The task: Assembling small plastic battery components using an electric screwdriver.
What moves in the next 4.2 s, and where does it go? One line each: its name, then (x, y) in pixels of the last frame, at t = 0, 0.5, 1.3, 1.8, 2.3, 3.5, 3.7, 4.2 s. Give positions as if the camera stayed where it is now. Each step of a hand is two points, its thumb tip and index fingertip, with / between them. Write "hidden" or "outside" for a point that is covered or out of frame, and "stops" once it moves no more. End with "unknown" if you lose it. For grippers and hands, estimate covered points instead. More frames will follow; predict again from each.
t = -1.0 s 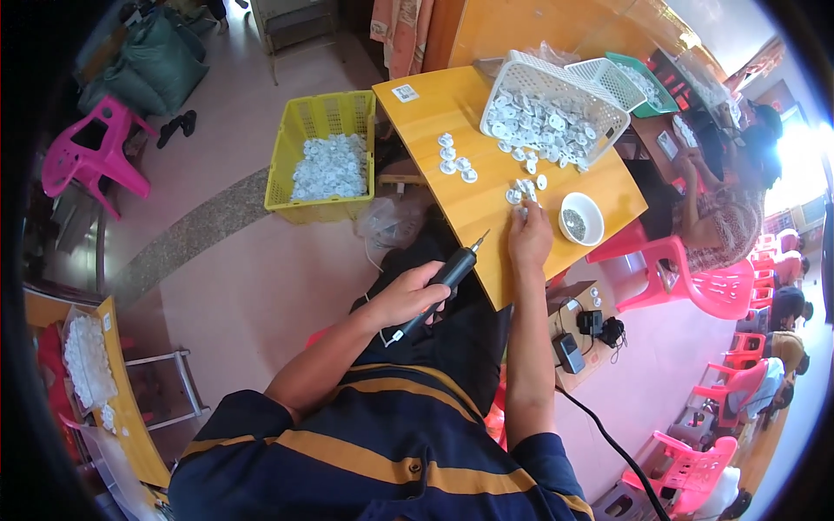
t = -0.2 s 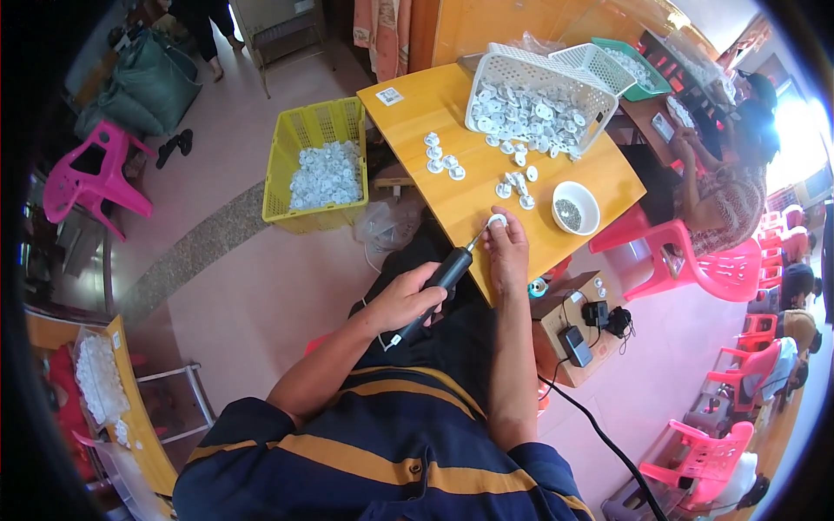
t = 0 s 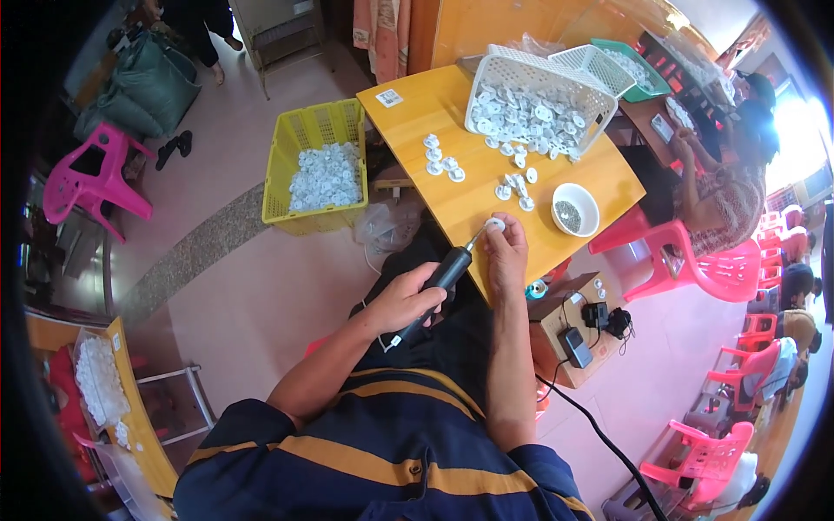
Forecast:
small round white plastic component: (495, 225) (497, 226) (486, 225) (485, 226) (480, 227) stops
right hand: (492, 225)/(494, 216) (494, 225)/(494, 214) (482, 228)/(482, 217) stops

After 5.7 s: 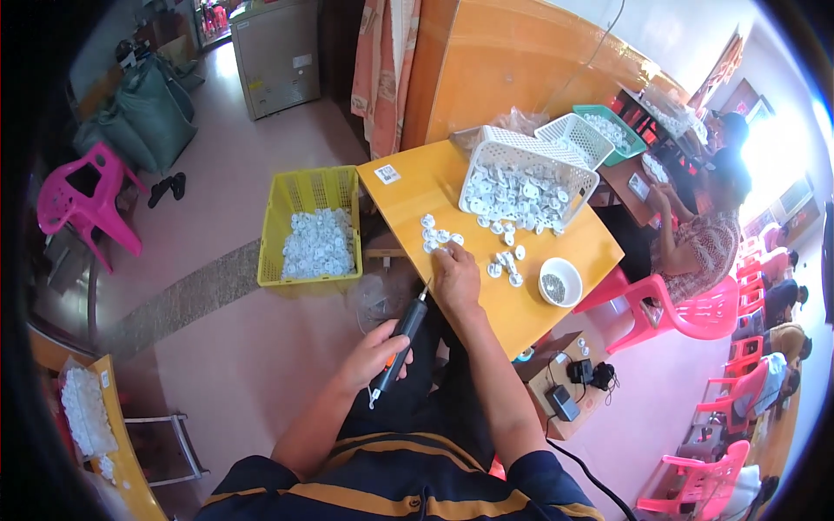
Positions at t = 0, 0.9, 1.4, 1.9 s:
black electric screwdriver: (401, 339) (431, 352) (434, 352) (439, 356)
left hand: (405, 339)/(413, 332) (439, 354)/(445, 346) (440, 355)/(446, 348) (446, 358)/(450, 350)
right hand: (444, 265)/(439, 251) (546, 275)/(547, 274) (542, 270)/(546, 273) (525, 270)/(526, 271)

